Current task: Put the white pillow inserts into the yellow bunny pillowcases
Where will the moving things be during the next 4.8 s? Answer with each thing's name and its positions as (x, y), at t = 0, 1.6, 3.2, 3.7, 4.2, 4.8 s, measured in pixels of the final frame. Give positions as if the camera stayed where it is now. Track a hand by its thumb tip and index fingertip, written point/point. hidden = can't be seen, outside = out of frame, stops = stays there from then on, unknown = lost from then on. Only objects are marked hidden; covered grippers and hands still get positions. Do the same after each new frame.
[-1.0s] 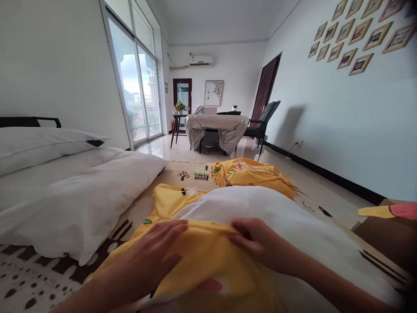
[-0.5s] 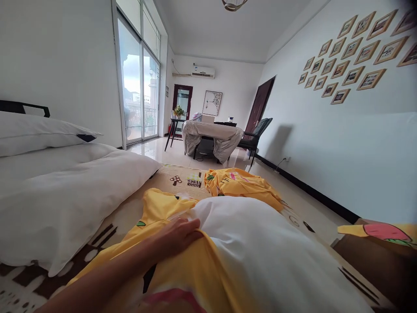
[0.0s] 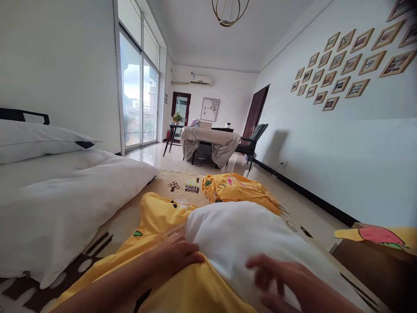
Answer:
yellow bunny pillowcase: (166, 265) (153, 228) (159, 228) (160, 230) (161, 231) (172, 224)
white pillow insert: (254, 248) (233, 244) (251, 244) (254, 247) (256, 249) (258, 249)
left hand: (204, 257)/(192, 262) (190, 222)/(192, 225) (198, 231)/(204, 235) unknown
right hand: (255, 289)/(240, 272) (205, 224)/(201, 217) unknown

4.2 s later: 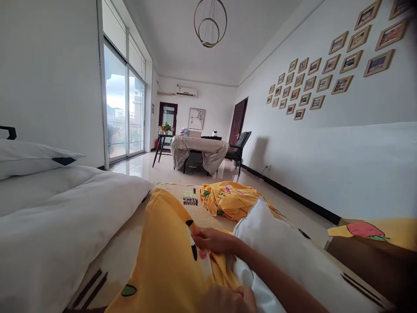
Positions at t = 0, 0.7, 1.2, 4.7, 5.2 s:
yellow bunny pillowcase: (171, 259) (188, 250) (188, 246) (192, 245) (220, 221)
white pillow insert: (277, 265) (283, 267) (283, 267) (283, 267) outside
left hand: (238, 300)/(240, 296) (172, 206)/(170, 207) unknown
right hand: (192, 241)/(195, 244) (214, 227)/(222, 233) (228, 221)/(229, 225) (232, 250)/(225, 230) (241, 216)/(236, 214)

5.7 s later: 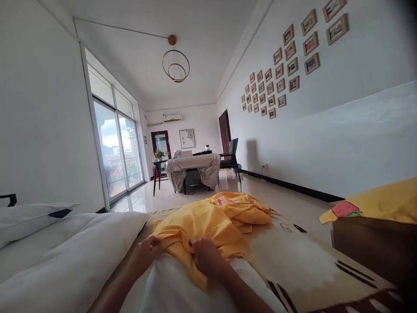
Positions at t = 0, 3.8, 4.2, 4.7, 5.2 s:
yellow bunny pillowcase: (192, 230) (192, 241) (194, 242) (195, 247) (195, 246)
left hand: (163, 247)/(163, 248) (181, 293)/(178, 303) (184, 296)/(197, 253) outside/(179, 307) (163, 263)/(177, 257)
right hand: (198, 256)/(191, 248) (215, 277)/(210, 281) (215, 290)/(211, 290) unknown

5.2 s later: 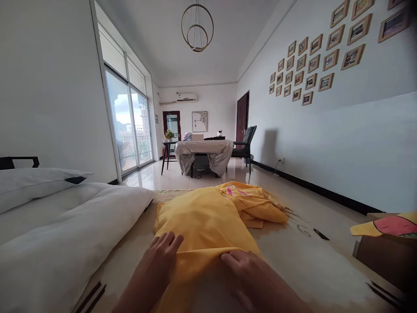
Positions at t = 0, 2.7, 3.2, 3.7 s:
yellow bunny pillowcase: (203, 239) (200, 252) (204, 254) (197, 234)
right hand: (237, 290)/(220, 272) (297, 277)/(301, 292) outside/(331, 297) (251, 218)/(251, 218)

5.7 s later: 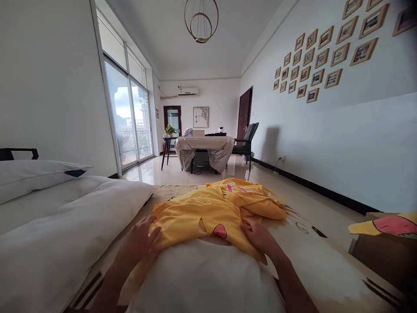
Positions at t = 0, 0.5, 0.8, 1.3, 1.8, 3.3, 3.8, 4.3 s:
yellow bunny pillowcase: (201, 217) (199, 219) (199, 219) (196, 212) (190, 205) stops
white pillow insert: (203, 276) (204, 272) (204, 270) (204, 266) (190, 255) (184, 261) (175, 275) (184, 273)
right hand: (241, 222)/(238, 221) (242, 215)/(239, 214) (243, 216)/(241, 216) (245, 227)/(240, 226) (244, 306)/(220, 264) (213, 237)/(214, 247) (184, 269)/(198, 277) (196, 246)/(207, 255)

